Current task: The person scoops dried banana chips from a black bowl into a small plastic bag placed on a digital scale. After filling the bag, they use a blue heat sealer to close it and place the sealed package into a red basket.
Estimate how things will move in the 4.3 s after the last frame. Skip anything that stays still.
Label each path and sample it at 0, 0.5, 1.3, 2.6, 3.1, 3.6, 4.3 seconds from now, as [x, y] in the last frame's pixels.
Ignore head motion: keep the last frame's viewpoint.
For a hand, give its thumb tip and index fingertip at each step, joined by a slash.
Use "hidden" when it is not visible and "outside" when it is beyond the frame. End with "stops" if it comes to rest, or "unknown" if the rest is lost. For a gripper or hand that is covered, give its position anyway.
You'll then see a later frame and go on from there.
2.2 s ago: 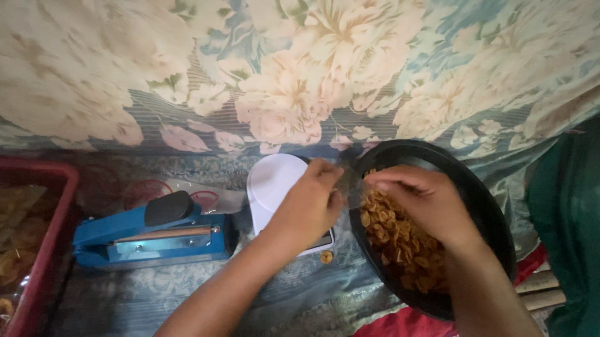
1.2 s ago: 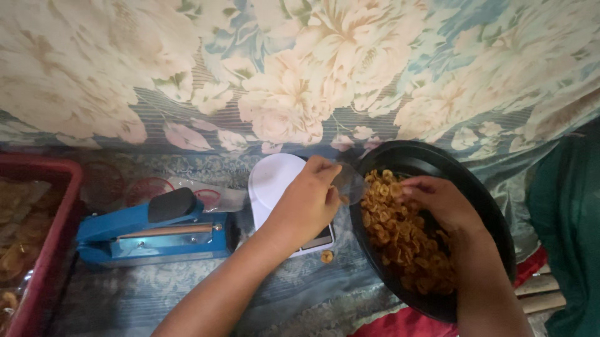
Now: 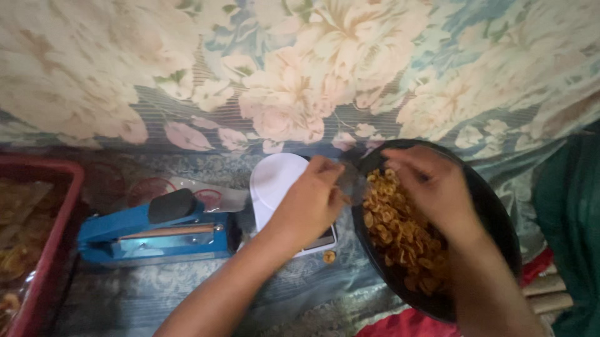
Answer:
right hand: [395, 166]/[389, 150] [431, 206]/[426, 200] [408, 202]/[403, 191] [373, 220]/[370, 206] [396, 194]/[395, 188] [392, 178]/[391, 166] [416, 211]/[405, 198]

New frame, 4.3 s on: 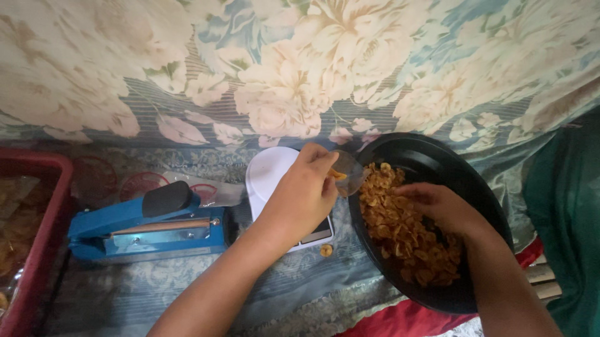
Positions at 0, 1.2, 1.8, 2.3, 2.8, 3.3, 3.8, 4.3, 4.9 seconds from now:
left hand: [331, 182]/[337, 156] [336, 188]/[342, 161] [330, 180]/[335, 153] [339, 190]/[345, 165] [337, 187]/[341, 163] [332, 189]/[339, 161] [335, 183]/[340, 157] stops
right hand: [410, 206]/[399, 194] [393, 175]/[392, 164] [373, 189]/[372, 182] [394, 173]/[388, 168] [378, 174]/[375, 159] [379, 181]/[382, 177] [374, 167]/[370, 153] [399, 186]/[394, 180] [385, 188]/[384, 181]

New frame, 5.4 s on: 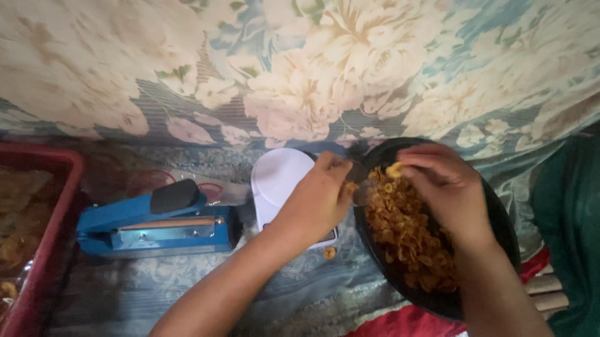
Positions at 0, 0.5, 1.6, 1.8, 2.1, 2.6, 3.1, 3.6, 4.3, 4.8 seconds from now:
small clear plastic bag: [357, 186] [354, 185] [352, 178] [353, 175] [353, 178] [351, 176] [353, 181] [358, 183] [359, 189] [353, 183]
left hand: [344, 191]/[351, 165] [344, 190]/[348, 163] [340, 184]/[342, 155] [336, 180]/[343, 154] [338, 181]/[344, 156] [336, 181]/[342, 157] [337, 185]/[342, 160] [346, 188]/[349, 163] [349, 194]/[355, 167] [341, 185]/[348, 161]
right hand: [402, 172]/[400, 160] [394, 171]/[400, 170] [416, 244]/[420, 212] [410, 255]/[413, 211] [410, 205]/[407, 185] [411, 209]/[408, 200] [397, 206]/[396, 201] [407, 238]/[408, 226] [386, 183]/[378, 165] [421, 222]/[420, 213]

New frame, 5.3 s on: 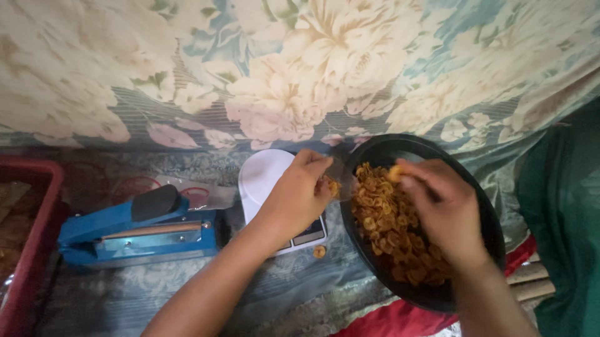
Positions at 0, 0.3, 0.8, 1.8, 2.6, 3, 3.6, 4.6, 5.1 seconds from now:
small clear plastic bag: [338, 182] [324, 186] [299, 172] [286, 171] [276, 181] [274, 185] [282, 191] [292, 178] [296, 181]
left hand: [324, 185]/[331, 161] [312, 182]/[322, 160] [282, 163]/[292, 152] [263, 157]/[275, 150] [264, 157]/[270, 157] [258, 158]/[265, 156] [273, 171]/[276, 162] [288, 172]/[296, 165] [285, 173]/[300, 157]
right hand: [406, 184]/[404, 169] [351, 188]/[331, 170] [328, 175]/[330, 178] [310, 165]/[304, 160] [314, 214]/[298, 205] [335, 217]/[326, 205] [374, 202]/[370, 191] [377, 232]/[370, 221] [343, 193]/[343, 182]

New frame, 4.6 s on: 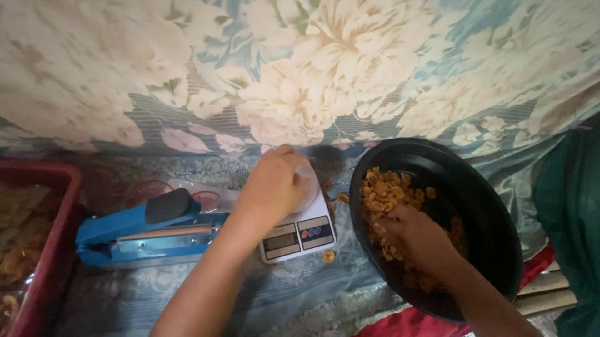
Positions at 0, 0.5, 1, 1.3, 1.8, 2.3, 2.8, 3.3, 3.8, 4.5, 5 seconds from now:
small clear plastic bag: [304, 183] [308, 186] [290, 180] [297, 166] [292, 182] [285, 193] [280, 178] [291, 192] [290, 190] [290, 199] [290, 199]
left hand: [300, 176]/[308, 170] [297, 177]/[311, 162] [284, 165]/[304, 154] [282, 159]/[296, 155] [287, 180]/[295, 177] [273, 173]/[276, 153] [294, 219]/[304, 205] [285, 197]/[281, 178] [282, 194]/[279, 174] [280, 212]/[283, 172] [284, 207]/[288, 173]
right hand: [389, 237]/[382, 226] [354, 197]/[355, 186] [317, 183]/[315, 180] [325, 164]/[327, 163] [324, 223]/[314, 212] [403, 206]/[392, 181] [431, 230]/[426, 227] [422, 223]/[422, 219] [323, 233]/[309, 217] [368, 230]/[363, 219] [405, 216]/[404, 210]

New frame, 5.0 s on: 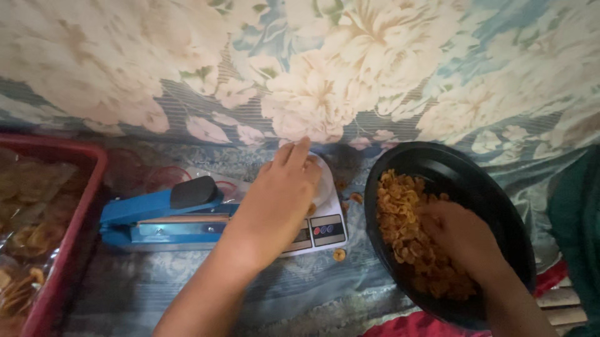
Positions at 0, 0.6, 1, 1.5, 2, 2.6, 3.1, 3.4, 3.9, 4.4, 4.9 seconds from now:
small clear plastic bag: [317, 195] [317, 195] [317, 195] [317, 195] [317, 195] [324, 199] [328, 188] [310, 178] [311, 162] [315, 192] [316, 196]
left hand: [308, 204]/[315, 170] [302, 192]/[306, 171] [309, 203]/[307, 171] [309, 201]/[307, 169] [305, 200]/[310, 171] [310, 207]/[321, 192] [307, 199]/[319, 187] [289, 183]/[291, 166] [290, 173]/[298, 161] [303, 189]/[304, 183] [302, 189]/[305, 186]
right hand: [423, 221]/[422, 215] [419, 218]/[417, 215] [396, 239]/[391, 238] [356, 222]/[354, 211] [363, 249]/[347, 225] [335, 211]/[331, 204] [345, 174]/[339, 168] [348, 167]/[340, 164] [343, 166]/[339, 159] [351, 224]/[341, 213] [373, 235]/[362, 218]

